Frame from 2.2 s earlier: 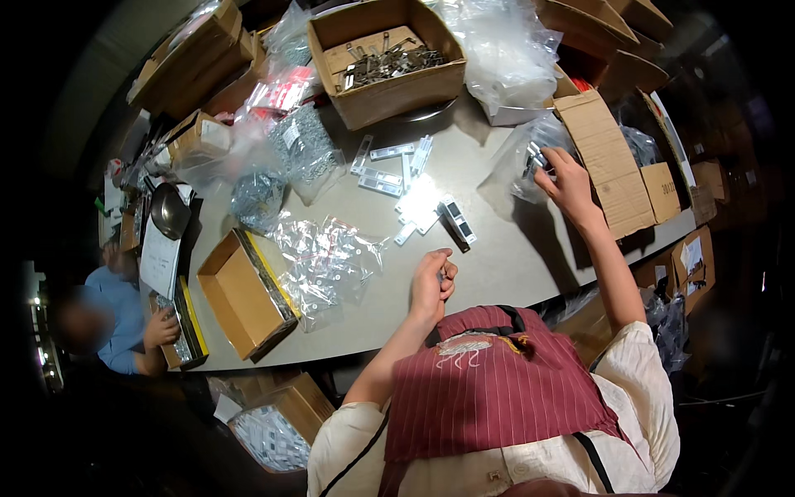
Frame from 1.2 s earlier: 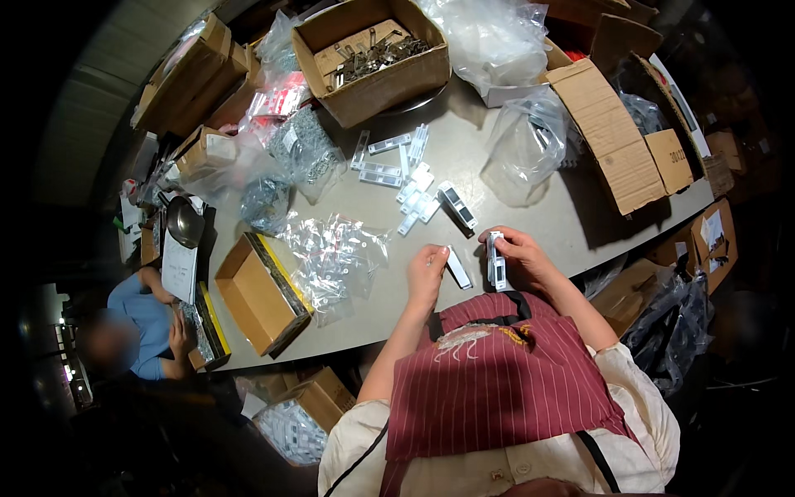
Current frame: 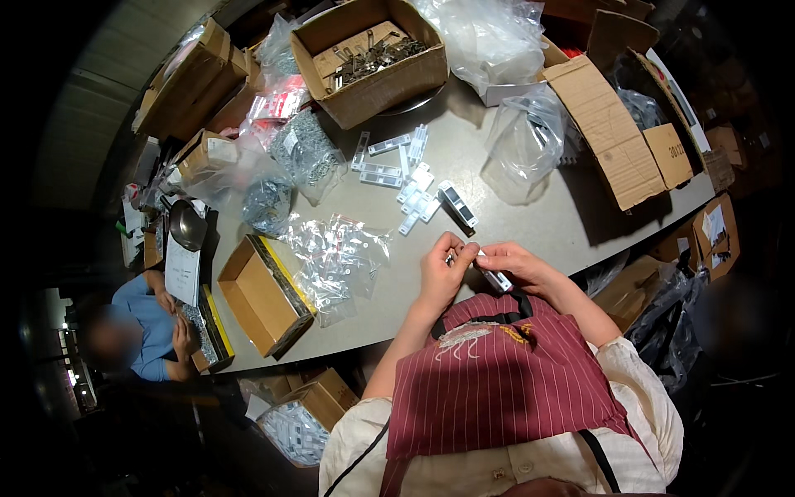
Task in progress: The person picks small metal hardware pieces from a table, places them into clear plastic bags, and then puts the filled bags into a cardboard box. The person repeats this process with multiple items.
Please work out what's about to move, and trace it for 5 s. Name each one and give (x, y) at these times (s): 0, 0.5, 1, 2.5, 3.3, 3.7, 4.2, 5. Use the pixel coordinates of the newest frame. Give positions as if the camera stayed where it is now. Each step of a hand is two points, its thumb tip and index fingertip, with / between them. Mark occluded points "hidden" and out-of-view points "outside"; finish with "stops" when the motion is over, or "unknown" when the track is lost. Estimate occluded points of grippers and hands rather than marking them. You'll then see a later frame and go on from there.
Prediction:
white metal sliding latch: (494, 275) (496, 240) (486, 199) (475, 170) stops
pair of white metal latches: hidden hidden (495, 269) (502, 262) (492, 240) (504, 236) (496, 232) (436, 161)
small flat metal keys: (451, 257) (467, 282) (456, 278) hidden (475, 263) (460, 277) (472, 254) (463, 269)
left hand: (472, 244)/(462, 253) (468, 248)/(482, 268) (465, 260)/(470, 270) (488, 253)/(480, 267) (493, 249)/(491, 264) (474, 256)/(480, 268) (493, 243)/(493, 263) (463, 274)/(464, 288)
right hand: (480, 256)/(478, 269) (496, 230)/(490, 243) (492, 202)/(496, 200) (492, 244)/(480, 242) (490, 230)/(489, 218) (508, 213)/(492, 209) (499, 213)/(488, 204) (547, 132)/(547, 129)

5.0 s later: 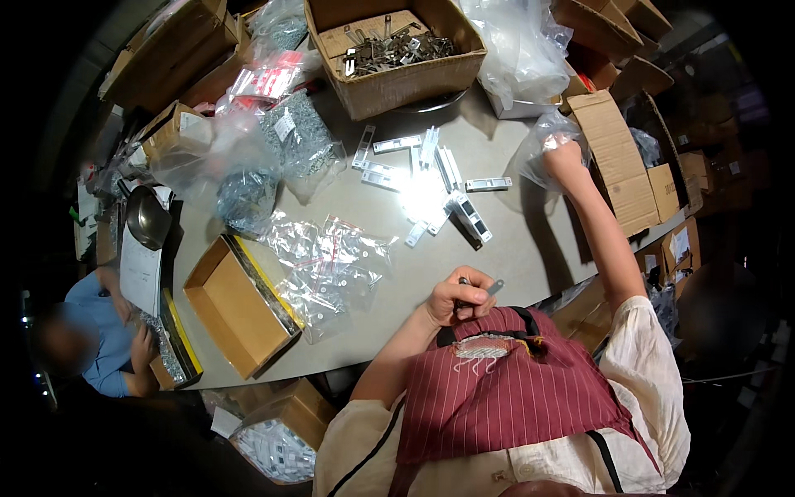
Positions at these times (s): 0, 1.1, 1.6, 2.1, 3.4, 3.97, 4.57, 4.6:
small flat metal keys: (478, 287) hidden (459, 308) hidden (465, 282) (474, 265) (454, 273) (454, 272)
pair of white metal latches: hidden hidden (523, 150) (537, 181) (509, 266) (504, 270) (501, 257) (502, 258)
left hand: (480, 292)/(478, 306) (543, 343)/(503, 352) (495, 272)/(493, 291) (470, 249)/(464, 240) (483, 250)/(494, 260) (502, 254)/(491, 269) (461, 247)/(466, 263) (462, 247)/(471, 261)
right hand: (546, 151)/(547, 147) (550, 158)/(537, 132) (538, 159)/(532, 139) (540, 198)/(543, 181) (530, 279)/(504, 276) (508, 260)/(499, 284) (507, 260)/(492, 255) (507, 260)/(492, 256)

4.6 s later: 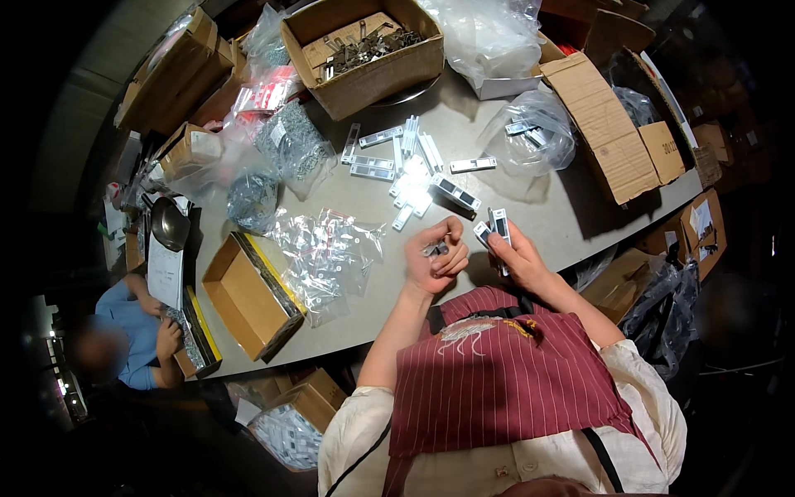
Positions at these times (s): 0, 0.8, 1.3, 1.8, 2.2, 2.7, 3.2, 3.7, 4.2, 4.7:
small flat metal keys: (435, 250) (453, 252) (476, 254) (470, 256) (459, 258) (429, 259) hidden hidden hidden hidden
pair of white metal latches: (497, 237) (502, 232) (498, 228) (494, 227) (486, 235) (456, 233) (427, 169) (412, 171) stops
left hand: (441, 225)/(451, 238) (482, 234)/(469, 245) (492, 249)/(494, 261) (489, 251)/(486, 265) (480, 260)/(478, 268) (454, 254)/(454, 266) (303, 176)/(305, 192) (225, 172)/(224, 162) (226, 139)/(230, 124) (299, 156)/(309, 150)
right hand: (493, 236)/(481, 234) (505, 216)/(492, 240) (506, 213)/(489, 216) (491, 230)/(490, 215) (478, 233)/(480, 215) (445, 229)/(447, 212) (424, 174)/(422, 152) (522, 138)/(519, 131) (527, 135)/(518, 117) (504, 146)/(502, 131)

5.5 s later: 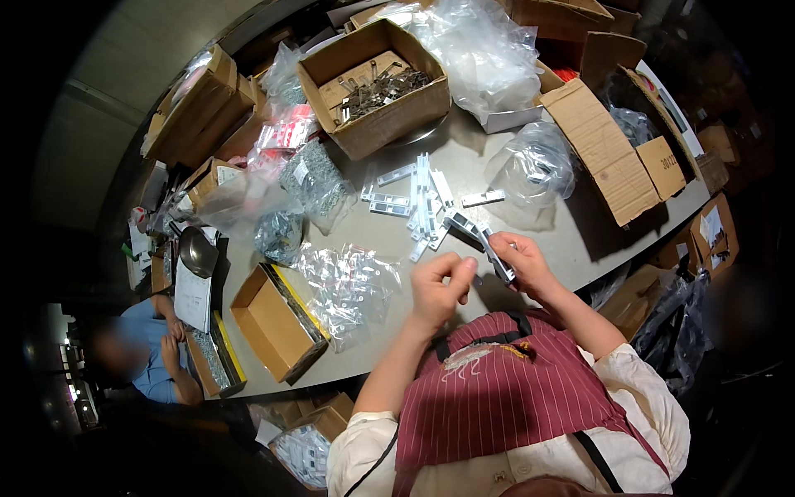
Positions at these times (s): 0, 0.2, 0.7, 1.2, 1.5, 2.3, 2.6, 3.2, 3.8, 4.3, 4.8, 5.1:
white metal sliding latch: (494, 253) (491, 253) (484, 250) (484, 236) (462, 195) (474, 176) stops
white metal sliding latch: (499, 260) (495, 260) (493, 265) (487, 247) (497, 230) (504, 261) (498, 283) (495, 283) (500, 275) (496, 281) (492, 283) (491, 275)
left hand: (470, 263)/(461, 281) (451, 259)/(459, 273) (495, 277)/(497, 289) (483, 278)/(482, 289) (471, 278)/(484, 284) (474, 277)/(484, 285) (480, 264)/(480, 275) (476, 262)/(480, 283) (481, 270)/(480, 284) (484, 277)/(493, 298) (490, 281)/(488, 302) (462, 263)/(474, 294)
right hand: (495, 239)/(488, 258) (491, 240)/(485, 255) (485, 253)/(483, 256) (480, 234)/(487, 237) (489, 187)/(467, 200) (485, 250)/(482, 244) (480, 252)/(475, 258) (479, 253)/(473, 258) (483, 248)/(472, 255) (482, 245)/(473, 254) (476, 249)/(471, 263) (483, 240)/(474, 258)

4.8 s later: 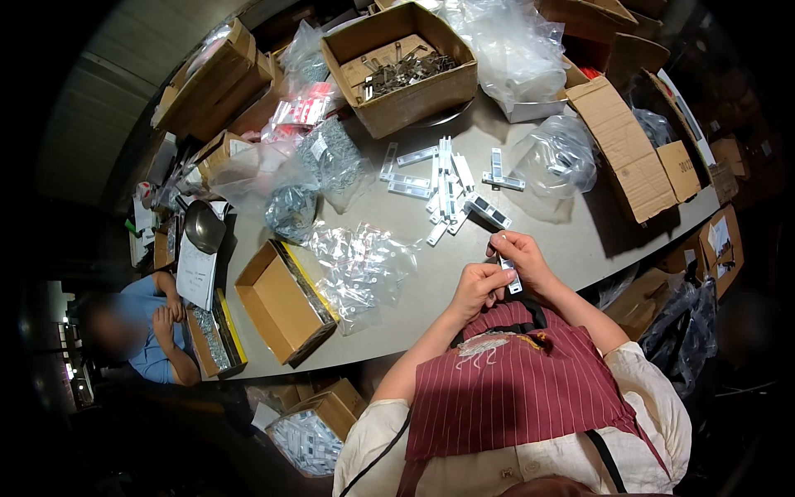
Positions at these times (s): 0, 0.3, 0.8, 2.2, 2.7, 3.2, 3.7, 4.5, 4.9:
white metal sliding latch: (511, 271) (510, 263) (508, 271) (503, 253) (509, 263) (474, 275) stops
small clear zip bag: hidden hidden hidden hidden hidden (394, 251) (394, 279) (403, 276) (410, 293)
left hand: (508, 269)/(505, 290) (481, 249)/(491, 281) (497, 258)/(505, 272) (331, 188)/(339, 200) (261, 165)/(262, 163) (409, 263)/(396, 261) (407, 287)/(401, 277) (417, 278)/(393, 262) (416, 294)/(401, 263)
right hand: (496, 236)/(490, 250) (504, 227)/(494, 245) (496, 235)/(490, 252) (495, 219)/(490, 236) (512, 227)/(500, 240) (464, 252)/(468, 247) (466, 251)/(460, 246) (441, 282)/(424, 256) (441, 320)/(413, 296)

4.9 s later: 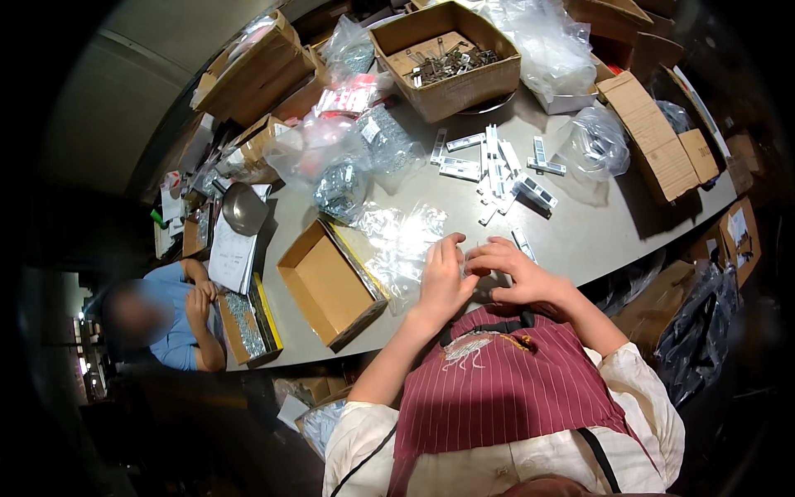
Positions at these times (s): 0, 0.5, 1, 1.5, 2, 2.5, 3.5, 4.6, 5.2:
small clear zip bag: (467, 267) (439, 257) (444, 248) (428, 253) (429, 242) (424, 232) (332, 275) (320, 279) (320, 279)
white latch set with dark slots: (460, 168) (467, 169) (441, 229) (423, 247) (426, 237) (421, 228) (332, 273) (317, 280) (317, 280)
small clear zip bag: hidden hidden hidden hidden hidden hidden (413, 225) (441, 232) (472, 259)
left hand: (471, 269)/(459, 237) (458, 258)/(448, 233) (456, 243)/(444, 222) (427, 228)/(440, 206) (448, 255)/(457, 232) (399, 224)/(403, 219) (315, 279)/(314, 277) (436, 245)/(433, 241) (472, 269)/(463, 252)
right hand: (497, 294)/(471, 270) (481, 178)/(481, 161) (456, 210)/(460, 206) (439, 225)/(420, 202) (438, 225)/(437, 217) (440, 224)/(440, 213) (414, 217)/(413, 206) (449, 213)/(447, 212) (504, 290)/(482, 271)

